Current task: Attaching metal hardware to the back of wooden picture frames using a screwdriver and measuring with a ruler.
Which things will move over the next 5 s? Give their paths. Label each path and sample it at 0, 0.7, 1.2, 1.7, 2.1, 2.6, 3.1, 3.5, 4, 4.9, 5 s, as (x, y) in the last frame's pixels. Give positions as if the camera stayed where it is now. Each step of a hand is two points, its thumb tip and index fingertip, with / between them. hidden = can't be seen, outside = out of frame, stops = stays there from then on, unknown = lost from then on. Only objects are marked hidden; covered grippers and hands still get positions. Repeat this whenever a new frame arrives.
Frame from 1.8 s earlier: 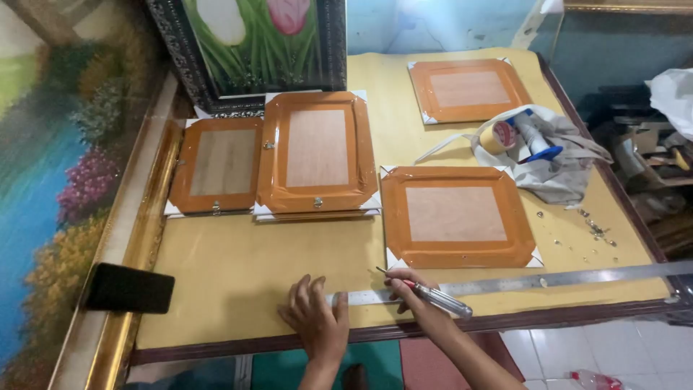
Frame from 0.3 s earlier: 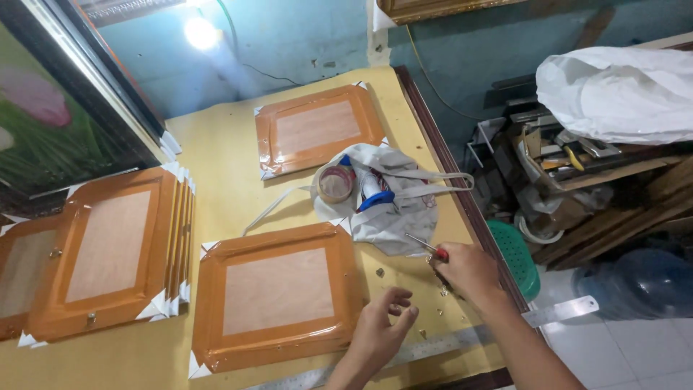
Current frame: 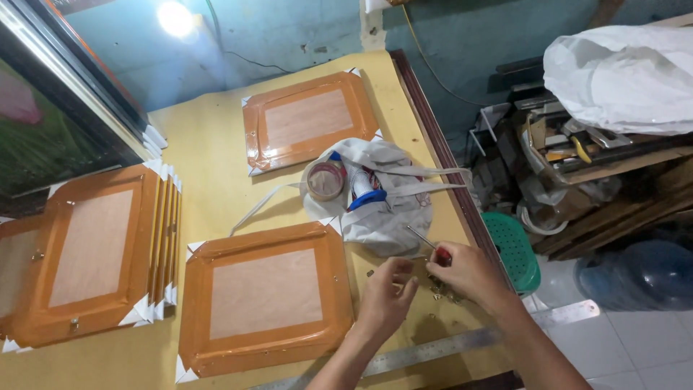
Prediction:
screwdriver with clear and red handle: (441, 252) (446, 265) (442, 275) (451, 274) (442, 292) (437, 286) (430, 270) (433, 268) (442, 270) (293, 318) (277, 327)
small metal hanger with screw: hidden (402, 276) (420, 284) (412, 293) (411, 288) (414, 288) (410, 288) (409, 282) (404, 281) (261, 322) (244, 335)
left hand: (415, 280)/(413, 269) (397, 277)/(395, 280) (419, 285)/(419, 281) (410, 293)/(410, 290) (409, 289)/(407, 287) (412, 293)/(411, 288) (410, 290)/(409, 285) (408, 286)/(412, 282) (399, 282)/(402, 282) (259, 327)/(264, 324) (241, 338)/(244, 335)
right hand: (430, 267)/(436, 271) (437, 278)/(435, 279) (432, 287)/(438, 290) (440, 286)/(439, 288) (438, 305)/(446, 309) (436, 307)/(436, 303) (412, 289)/(419, 286) (411, 286)/(415, 280) (423, 276)/(418, 258) (298, 340)/(297, 317) (290, 350)/(282, 323)

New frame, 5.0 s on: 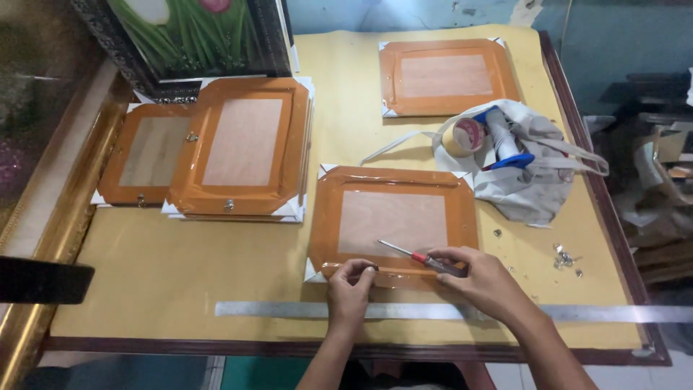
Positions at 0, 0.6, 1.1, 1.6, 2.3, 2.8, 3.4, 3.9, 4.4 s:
screwdriver with clear and red handle: (426, 260) (406, 290) (396, 286) (387, 286) (382, 285) (379, 277) (375, 276) (378, 270) (381, 263)
small metal hanger with screw: (375, 268) (360, 275) stops
left hand: (371, 269)/(375, 268) (359, 275)/(361, 275) (361, 272)/(359, 273) (355, 276)/(357, 278) (353, 279)/(357, 278) (356, 275)/(360, 268) (356, 274)/(361, 268) (356, 278)/(359, 270) (358, 272)/(360, 272)
right hand: (442, 279)/(427, 258) (409, 300)/(415, 277) (403, 300)/(404, 276) (395, 298)/(393, 276) (379, 294)/(378, 273) (380, 284)/(376, 259) (384, 280)/(374, 265) (383, 272)/(376, 265) (387, 258)/(382, 238)

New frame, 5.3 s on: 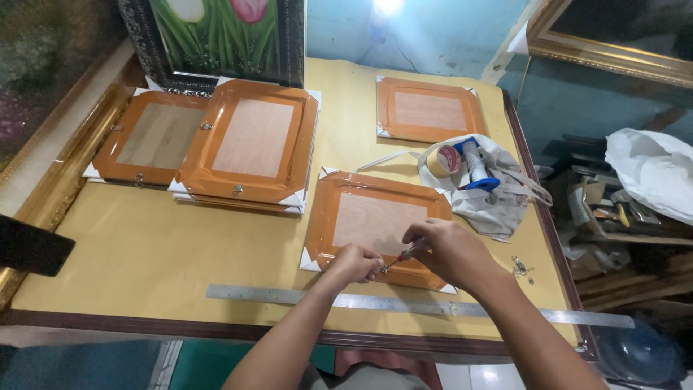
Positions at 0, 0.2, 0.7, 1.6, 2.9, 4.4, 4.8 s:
screwdriver with clear and red handle: (409, 250) (407, 251) (400, 259) (394, 265) (402, 264) (406, 262) (416, 252)
right hand: (414, 254)/(408, 246) (412, 253)/(407, 247) (408, 259)/(405, 260) (405, 261)/(398, 267) (417, 259)/(412, 263) (426, 261)/(402, 264) (433, 261)/(415, 238)

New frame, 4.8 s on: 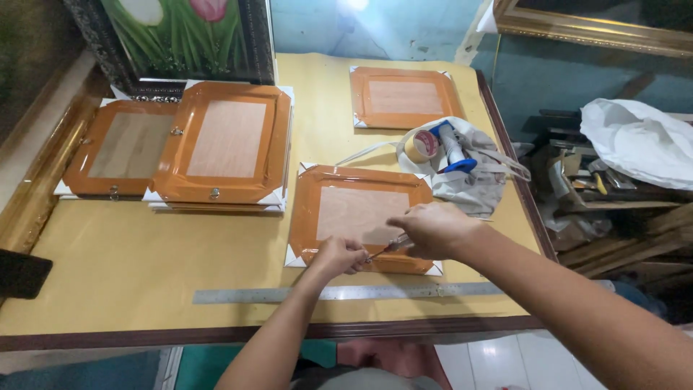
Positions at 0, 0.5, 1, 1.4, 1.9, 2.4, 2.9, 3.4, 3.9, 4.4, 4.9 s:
screwdriver with clear and red handle: (395, 242) (396, 245) (390, 252) (378, 253) (381, 252) (378, 254) (383, 253) (381, 247) (382, 257) stops
left hand: (366, 255)/(366, 255) (364, 256)/(366, 255) (367, 256)/(368, 254) (366, 255)/(366, 252) (367, 256)/(366, 254) (366, 254)/(366, 253) (364, 256)/(366, 253) (366, 259)/(365, 253) (364, 275)/(365, 264) (366, 274)/(368, 269) (366, 274)/(368, 271)
right hand: (412, 249)/(394, 227) (404, 250)/(405, 237) (395, 254)/(382, 238) (384, 252)/(397, 244) (383, 240)/(403, 243) (375, 243)/(386, 252) (384, 248)/(406, 246) (384, 238)/(405, 227) (380, 251)/(396, 243) (391, 250)/(403, 238) (388, 247)/(399, 236)

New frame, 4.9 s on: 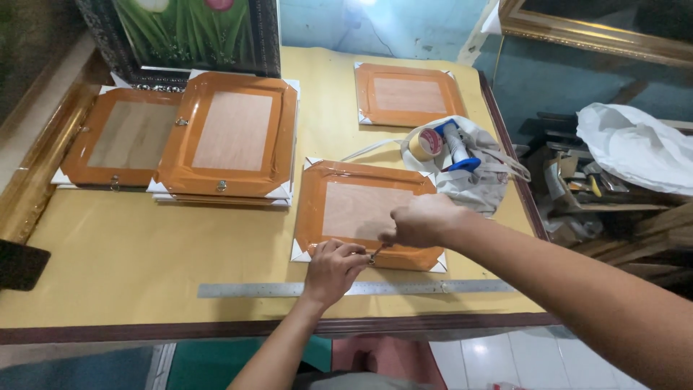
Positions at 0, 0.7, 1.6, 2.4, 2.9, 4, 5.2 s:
right hand: (392, 236)/(402, 227) (399, 233)/(406, 250) (403, 239)/(396, 243) (394, 234)/(404, 235) (407, 243)/(384, 215) (392, 243)/(394, 247) (402, 232)/(405, 226)

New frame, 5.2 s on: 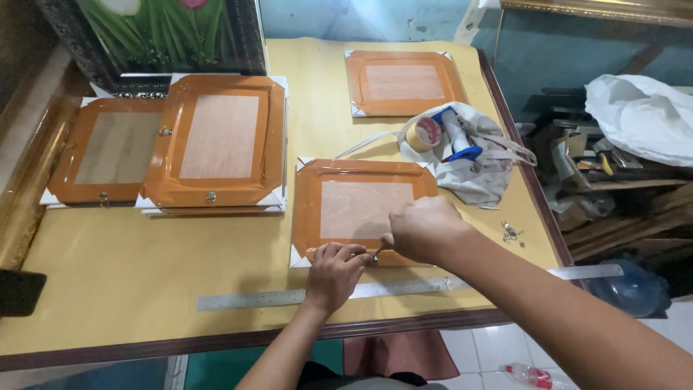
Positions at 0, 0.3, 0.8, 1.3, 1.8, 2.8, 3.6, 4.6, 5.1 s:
right hand: (400, 235)/(402, 229) (381, 244)/(389, 242) (393, 241)/(390, 244) (386, 248)/(390, 252) (393, 252)/(383, 256) (392, 241)/(402, 246) (386, 247)/(401, 234) (388, 248)/(387, 249) (390, 244)/(385, 249)

